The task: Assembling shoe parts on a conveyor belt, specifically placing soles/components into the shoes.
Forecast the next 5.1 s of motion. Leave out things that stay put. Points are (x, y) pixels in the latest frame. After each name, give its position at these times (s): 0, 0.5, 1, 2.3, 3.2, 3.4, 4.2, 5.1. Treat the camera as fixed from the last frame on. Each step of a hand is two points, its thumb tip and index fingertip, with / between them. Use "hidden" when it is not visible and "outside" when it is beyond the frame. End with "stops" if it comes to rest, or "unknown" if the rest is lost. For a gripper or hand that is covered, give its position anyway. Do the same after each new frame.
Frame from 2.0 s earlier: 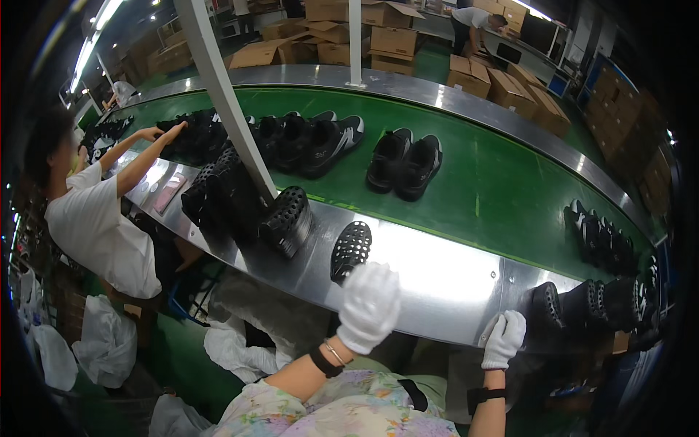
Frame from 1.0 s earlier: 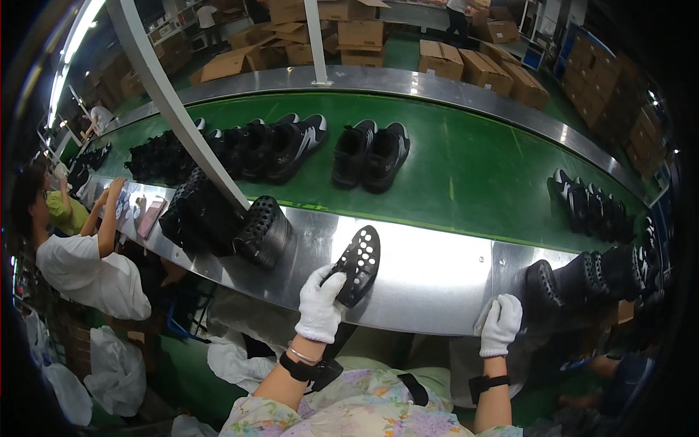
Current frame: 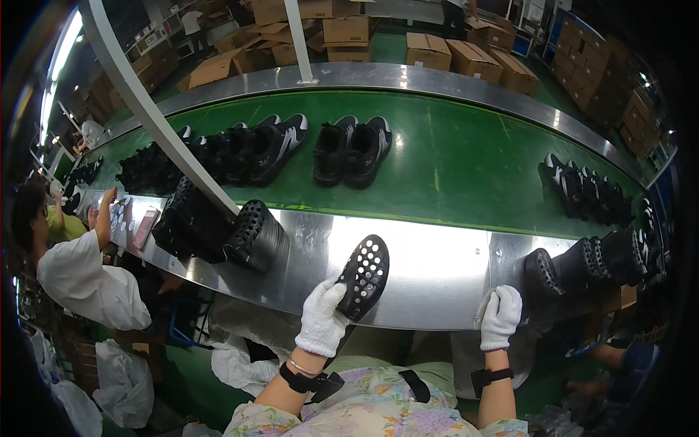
black perforated shoe insert: (365, 276) (348, 262) stops
left hand: (339, 287)/(344, 277) (357, 287)/(347, 268) (318, 271)/(278, 256) (240, 265)/(234, 255) (270, 269)/(264, 262) (269, 274)/(264, 267) (269, 271)/(264, 264) (250, 271)/(244, 261)
right hand: (497, 295)/(498, 292) (497, 295)/(499, 291) (499, 293)/(500, 288) (483, 293)/(484, 297) (492, 294)/(492, 291) (500, 294)/(501, 290) (493, 296)/(495, 292) (480, 305)/(482, 309)

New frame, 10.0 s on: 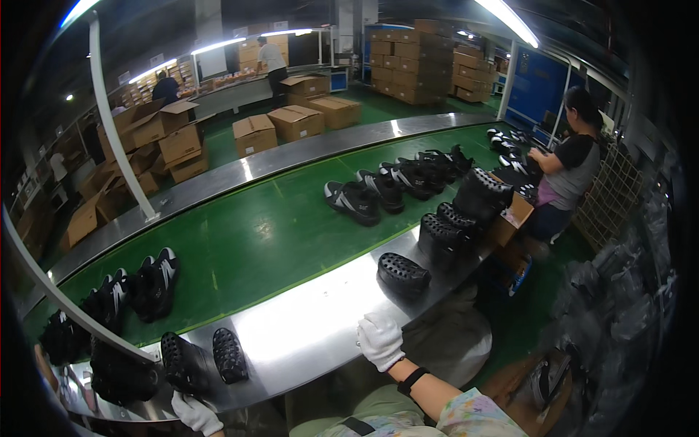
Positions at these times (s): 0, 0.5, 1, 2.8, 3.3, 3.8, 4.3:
left hand: (185, 395)/(177, 389) (189, 397)/(180, 390) (204, 376)/(197, 373) (209, 374)/(204, 374) stops
right hand: (361, 328)/(365, 331) (363, 328)/(369, 331) (381, 318)/(382, 313) (306, 345)/(303, 338) (297, 347)/(295, 341) (282, 362)/(279, 356) (288, 353)/(285, 348)

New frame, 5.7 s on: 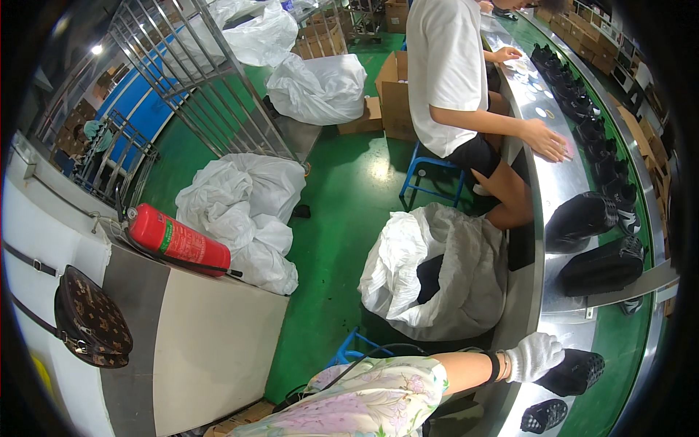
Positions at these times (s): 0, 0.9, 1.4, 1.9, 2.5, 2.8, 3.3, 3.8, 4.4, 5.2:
left hand: (549, 366)/(551, 358) (549, 363)/(552, 355) (556, 365)/(550, 363) (554, 364)/(551, 361) (540, 368)/(555, 353) (546, 359)/(549, 353) (534, 342)/(547, 340) (537, 338)/(550, 336) (496, 377)/(504, 373) outside
right hand: outside (496, 422)/(500, 419) (489, 364)/(492, 359) (497, 370)/(500, 366) (497, 384)/(500, 380) outside outside outside outside unknown

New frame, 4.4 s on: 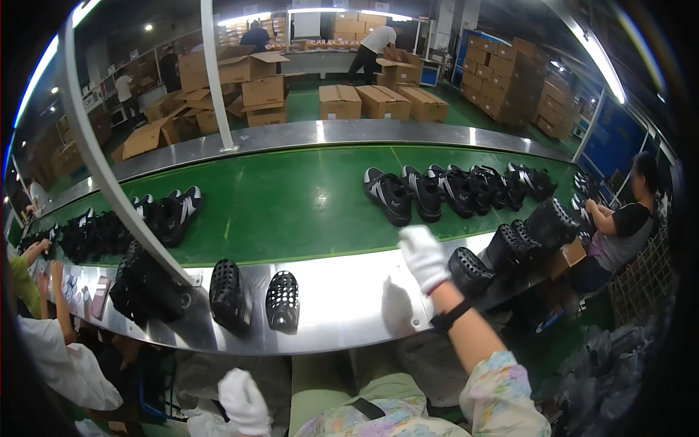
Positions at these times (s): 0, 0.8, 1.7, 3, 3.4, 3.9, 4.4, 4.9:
black and grey sneaker: (388, 197) (379, 205) (351, 293) (351, 300) (359, 303) (352, 292) stops
black and grey sneaker: (423, 193) (412, 200) (400, 293) (401, 293) (411, 291) (422, 280) (403, 282) (407, 294)
black perforated shoe insert: (473, 264) (473, 264) (473, 264) (473, 266) (489, 248) (413, 309) (454, 313) (412, 299)
left hand: (252, 380)/(248, 373) (343, 338)/(341, 326) (398, 302)/(400, 281) (398, 295)/(397, 275) (406, 288)/(401, 256) (401, 276)/(391, 260) (405, 296)/(407, 286) (407, 284)/(403, 279)
right hand: (402, 246)/(400, 236) (391, 220)/(397, 211) (407, 305)/(403, 281) (490, 283)/(483, 274) (497, 290)/(499, 276) (403, 325)/(416, 287) (458, 331)/(461, 305) (411, 309)/(418, 286)

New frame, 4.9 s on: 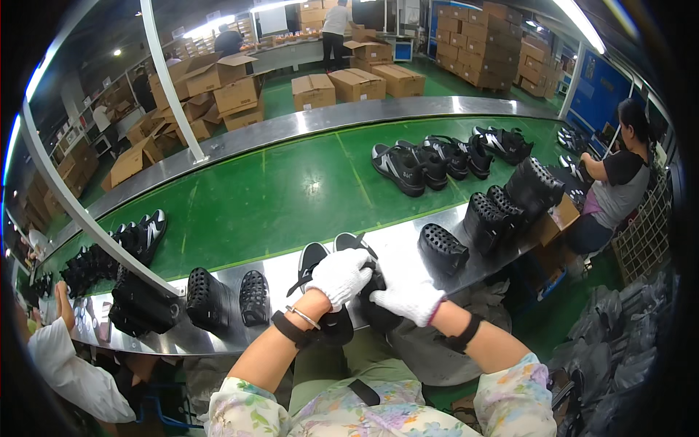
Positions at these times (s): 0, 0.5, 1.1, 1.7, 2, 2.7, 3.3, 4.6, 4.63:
black perforated shoe insert: (255, 297) (255, 297) (255, 297) (255, 297) (255, 297) (257, 290) (250, 333) (325, 311) (324, 311)
black and grey sneaker: (368, 280) (361, 278) (353, 291) (353, 289) (352, 282) (365, 261) stops
left hand: (366, 269)/(364, 264) (369, 278)/(368, 270) (336, 295)/(339, 285) (336, 291)/(335, 279) (289, 289)/(285, 280) (257, 325)/(252, 302) (237, 316)/(240, 306) (312, 293)/(305, 286) (310, 293)/(303, 285)
right hand: (373, 295)/(380, 270) (362, 284)/(367, 264) (361, 247)/(359, 246) (367, 295)/(367, 291) (375, 289)/(376, 274) (259, 310)/(258, 297) (289, 345)/(263, 324) (330, 314)/(335, 291) (327, 313)/(331, 290)

